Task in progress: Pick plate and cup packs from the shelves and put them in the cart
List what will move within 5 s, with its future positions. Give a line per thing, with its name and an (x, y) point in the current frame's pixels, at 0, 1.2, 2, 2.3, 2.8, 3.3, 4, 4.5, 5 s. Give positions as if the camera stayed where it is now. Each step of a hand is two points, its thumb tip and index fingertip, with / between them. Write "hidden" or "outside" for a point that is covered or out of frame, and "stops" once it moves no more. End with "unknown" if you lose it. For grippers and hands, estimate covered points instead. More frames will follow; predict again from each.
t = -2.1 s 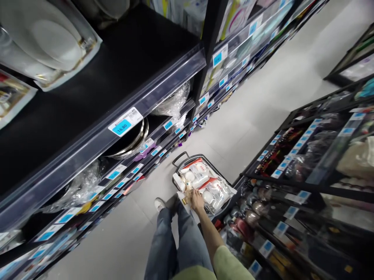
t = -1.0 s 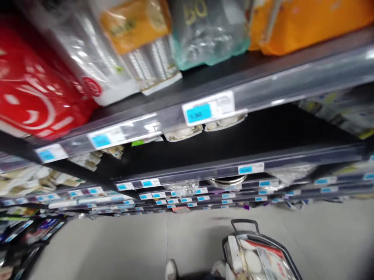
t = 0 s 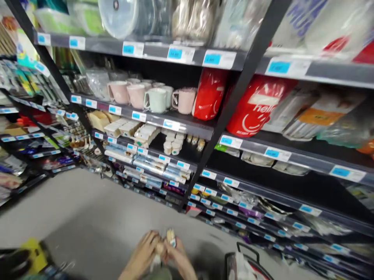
small clear toothpick jar: (160, 248) (150, 219) (153, 216) (154, 219) (154, 218) (156, 212) (185, 157) hidden hidden
small clear toothpick jar: (171, 237) (178, 252) (177, 252) (178, 254) (185, 255) (182, 254) (195, 259) (205, 256) (215, 254)
small clear toothpick jar: hidden (186, 247) (185, 248) (186, 250) (193, 249) (192, 253) (204, 263) hidden hidden
left hand: (157, 252)/(166, 242) (151, 225)/(154, 215) (153, 223)/(152, 216) (153, 224)/(152, 218) (150, 221)/(151, 214) (153, 214)/(151, 206) (187, 160)/(186, 155) unknown
right hand: (167, 236)/(166, 239) (183, 251)/(183, 242) (182, 253)/(182, 243) (183, 253)/(182, 243) (194, 252)/(186, 243) (191, 259)/(188, 245) (200, 267)/(202, 254) unknown

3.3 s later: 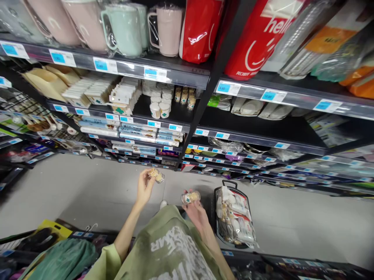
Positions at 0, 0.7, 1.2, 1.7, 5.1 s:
small clear toothpick jar: (157, 175) (176, 117) hidden hidden hidden
small clear toothpick jar: (187, 198) (197, 199) (204, 195) (212, 191) hidden
small clear toothpick jar: (195, 196) (204, 199) hidden hidden hidden
left hand: (154, 177)/(150, 171) (179, 120)/(178, 114) unknown
right hand: (195, 200)/(191, 192) (202, 202)/(202, 194) unknown

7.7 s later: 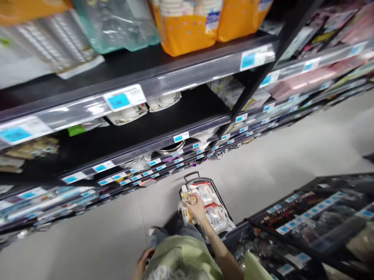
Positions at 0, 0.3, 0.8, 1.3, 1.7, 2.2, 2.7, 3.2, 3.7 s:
small clear toothpick jar: (185, 198) (168, 213) (153, 232) (146, 238) (150, 238) (153, 234) (160, 229) (155, 227) (154, 226)
small clear toothpick jar: (192, 200) (177, 207) (163, 228) (157, 243) (162, 244) (170, 240) (180, 242) (170, 245) (168, 239)
left hand: (160, 251)/(161, 246) (160, 241)/(156, 219) (155, 247)/(150, 222) (141, 247)/(150, 226) (145, 245)/(153, 226) (147, 230)/(156, 230) (150, 223)/(164, 233) (148, 220)/(162, 228) (147, 220)/(160, 228)
right hand: (185, 202)/(190, 198) (168, 214)/(174, 205) (152, 227)/(160, 218) (146, 229)/(151, 235) (151, 229)/(154, 233) (165, 224)/(165, 231) (177, 230)/(176, 237) (171, 248)/(167, 232) (165, 248)/(162, 237)

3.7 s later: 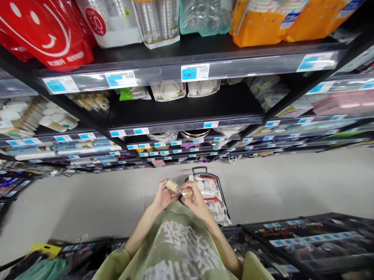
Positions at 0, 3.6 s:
small clear toothpick jar: (187, 193) (91, 183)
left hand: (167, 179)/(177, 188) (82, 182)/(88, 179)
right hand: (183, 198)/(183, 190) (98, 175)/(104, 179)

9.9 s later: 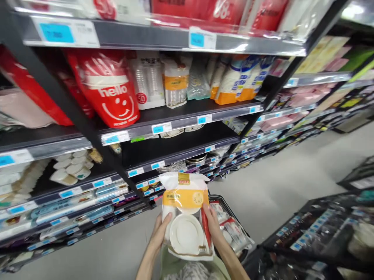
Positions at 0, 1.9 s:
white disposable plate and cup pack with orange label: (186, 216) (246, 200)
left hand: (169, 213)/(171, 210) (238, 189)/(233, 192)
right hand: (200, 206)/(199, 207) (265, 195)/(246, 196)

